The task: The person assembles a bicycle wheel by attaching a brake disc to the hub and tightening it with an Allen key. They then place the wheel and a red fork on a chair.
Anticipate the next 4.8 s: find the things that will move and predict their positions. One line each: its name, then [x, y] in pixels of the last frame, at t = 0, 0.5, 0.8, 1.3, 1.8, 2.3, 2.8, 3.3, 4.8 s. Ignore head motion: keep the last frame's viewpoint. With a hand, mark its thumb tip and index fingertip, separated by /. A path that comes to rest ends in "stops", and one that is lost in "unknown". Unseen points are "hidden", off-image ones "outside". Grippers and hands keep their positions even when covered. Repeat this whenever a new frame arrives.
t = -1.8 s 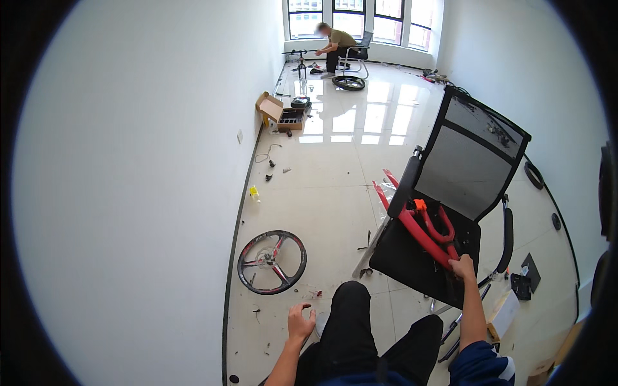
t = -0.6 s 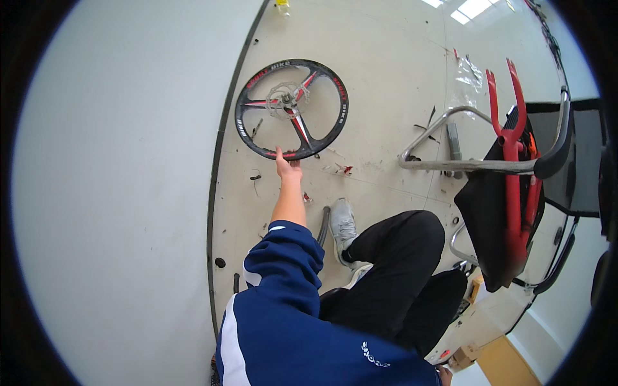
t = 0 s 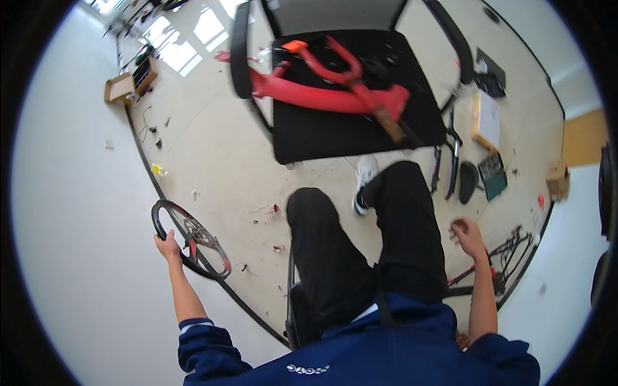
black three-spoke bicycle wheel with brake disc: [192, 238] [240, 204] [249, 214] [228, 228] [330, 104] [365, 125] [361, 127] [360, 127] [367, 126]
Allen key: hidden hidden [403, 96] [426, 90] [448, 138] [388, 103] [374, 95] [371, 94] [412, 80]
left hand: [170, 230]/[164, 232] [207, 220]/[204, 212] [205, 244]/[204, 234] [170, 245]/[160, 237] [196, 144]/[208, 141] [287, 152]/[294, 161] [289, 156]/[294, 166] [290, 156]/[295, 166] [291, 160]/[296, 178]
right hand: [453, 225]/[453, 224] [403, 95]/[399, 90] [403, 98]/[403, 95] [421, 100]/[421, 83] [451, 120]/[442, 121] [398, 100]/[394, 99] [379, 89]/[376, 89] [378, 91]/[377, 89] [412, 71]/[414, 70]

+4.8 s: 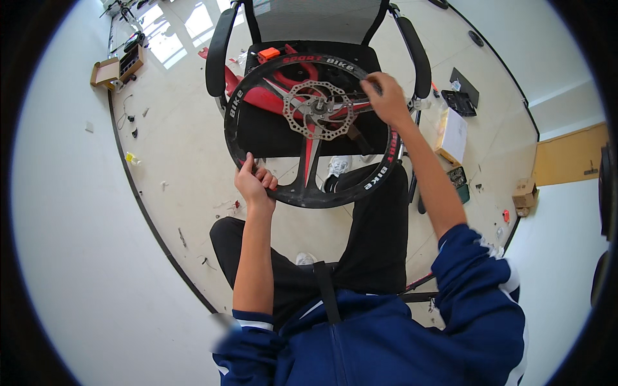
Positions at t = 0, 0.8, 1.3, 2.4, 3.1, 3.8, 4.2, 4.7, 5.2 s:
black three-spoke bicycle wheel with brake disc: [314, 125] [307, 120] [303, 120] [309, 133] [215, 186] [162, 233] [157, 207] [223, 137] [229, 144]
red bicycle fork: [305, 74] [305, 74] [305, 74] [305, 74] [287, 85] [273, 94] [303, 80] [319, 82] [319, 82]
Allen key: [366, 89] [345, 94] [344, 89] [345, 48] [359, 165] [293, 163] [289, 151] [283, 133] [275, 111]
left hand: [248, 153]/[251, 170] [250, 154]/[254, 171] [254, 154]/[257, 171] [285, 182]/[281, 189] [162, 275]/[166, 279] [110, 359]/[128, 364] [109, 301]/[112, 301] [180, 181]/[179, 204] [173, 107]/[168, 118]
right hand: [366, 81]/[369, 80] [352, 71]/[349, 77] [350, 63]/[347, 67] outside/[362, 7] [356, 107]/[370, 122] [263, 119]/[268, 133] [313, 100]/[327, 104] [330, 65]/[334, 81] [283, 50]/[295, 72]

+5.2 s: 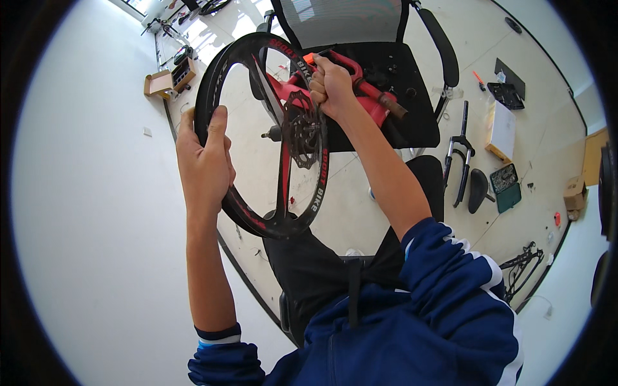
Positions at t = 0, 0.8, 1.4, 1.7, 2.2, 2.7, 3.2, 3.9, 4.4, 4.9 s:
left hand: [223, 108]/[220, 117] [212, 118]/[213, 136] [218, 120]/[219, 134] [224, 117]/[225, 132] [221, 100]/[223, 121] [227, 102]/[228, 122] [229, 103]/[230, 124] [233, 102]/[231, 116] [235, 103]/[234, 122] [225, 94]/[225, 111]
right hand: [317, 55]/[331, 73] [315, 59]/[330, 76] [289, 61]/[302, 69] [297, 60]/[300, 73] [273, 85]/[296, 98] [274, 72]/[288, 93] [307, 53]/[313, 79] [297, 54]/[300, 80] [294, 54]/[296, 73] [278, 90]/[291, 113]

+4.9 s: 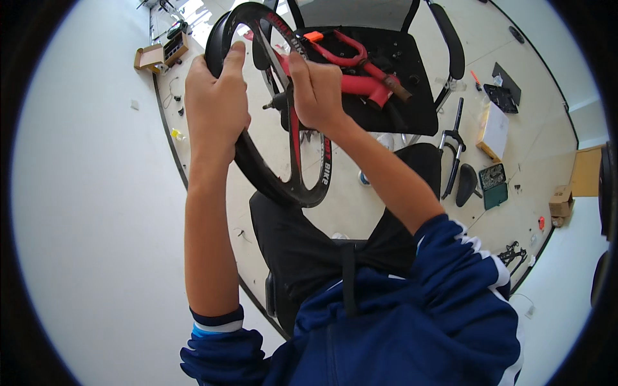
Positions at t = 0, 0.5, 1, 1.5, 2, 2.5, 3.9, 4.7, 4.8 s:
Allen key: [317, 86] [320, 91] [317, 89] [317, 90] [316, 91] [316, 91] [307, 93] [322, 87] [324, 86]
left hand: [239, 47]/[234, 67] [238, 53]/[235, 70] [243, 51]/[236, 77] [241, 50]/[237, 67] [246, 50]/[239, 67] [231, 59]/[233, 77] [226, 62]/[223, 89] [241, 54]/[233, 79] [244, 52]/[235, 74]
right hand: [294, 53]/[302, 80] [331, 36]/[338, 60] [312, 33]/[317, 52] [301, 38]/[305, 69] [312, 34]/[320, 50] [314, 36]/[329, 52] [293, 38]/[298, 61] [298, 88]/[301, 106] [310, 89]/[308, 108]

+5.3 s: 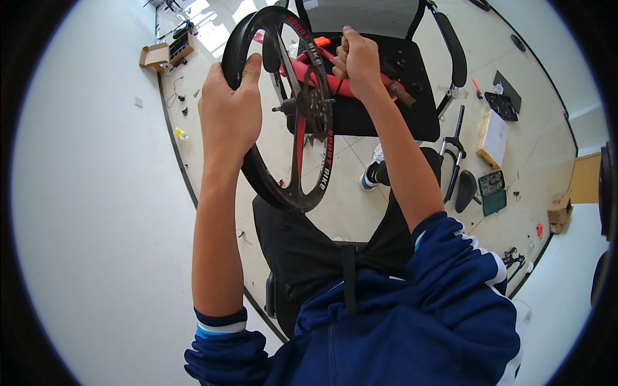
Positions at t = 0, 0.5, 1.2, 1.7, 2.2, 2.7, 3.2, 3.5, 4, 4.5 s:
Allen key: [339, 87] [329, 90] [319, 92] [323, 95] [326, 97] [329, 100] [325, 102] hidden hidden hidden
left hand: [255, 57]/[246, 79] [256, 56]/[248, 83] [269, 53]/[257, 76] [278, 49]/[263, 76] [267, 50]/[252, 73] [252, 52]/[246, 79] [254, 55]/[245, 84] [258, 53]/[249, 84] [262, 55]/[253, 86] [265, 54]/[255, 79]
right hand: [345, 28]/[350, 50] [332, 31]/[337, 50] [322, 30]/[319, 57] [315, 29]/[316, 58] [300, 109]/[309, 115] [356, 63]/[361, 88] [337, 63]/[344, 89] [316, 83]/[323, 108] [311, 113]/[316, 127] [304, 124]/[314, 130]

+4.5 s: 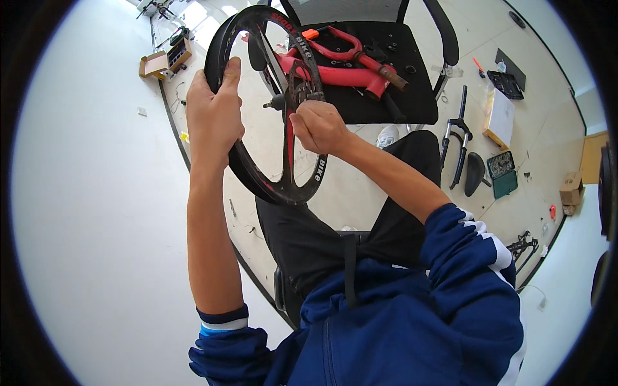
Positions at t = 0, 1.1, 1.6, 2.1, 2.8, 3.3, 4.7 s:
black three-spoke bicycle wheel with brake disc: [274, 104] [262, 102] [267, 103] [270, 104] [272, 109] [279, 109] [271, 108]
Allen key: hidden [317, 103] [313, 95] [315, 98] [317, 102] hidden [315, 131]
left hand: [237, 59]/[234, 82] [212, 53]/[210, 80] [227, 50]/[225, 80] [230, 51]/[228, 79] [255, 54]/[248, 81] [266, 49]/[250, 75] [242, 52]/[234, 74]
right hand: [291, 119]/[302, 123] [331, 84]/[339, 103] [320, 43]/[336, 64] [289, 59]/[297, 76] [329, 59]/[336, 90] [312, 115]/[318, 122] [317, 117]/[316, 110]

